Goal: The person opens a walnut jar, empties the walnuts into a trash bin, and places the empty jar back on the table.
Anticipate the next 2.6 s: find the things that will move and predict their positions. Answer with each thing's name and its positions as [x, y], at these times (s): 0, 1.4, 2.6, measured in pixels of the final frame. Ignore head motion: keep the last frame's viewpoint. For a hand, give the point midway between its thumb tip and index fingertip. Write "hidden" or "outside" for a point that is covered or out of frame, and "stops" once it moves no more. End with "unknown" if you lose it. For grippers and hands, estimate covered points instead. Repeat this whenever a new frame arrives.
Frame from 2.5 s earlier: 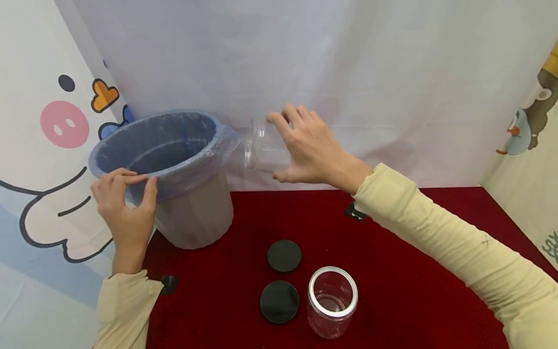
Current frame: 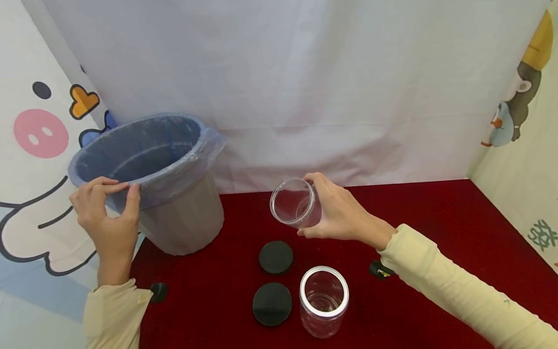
small clear plastic jar: [297, 204] [306, 226] [312, 243]
right hand: [296, 206] [301, 226] [308, 241]

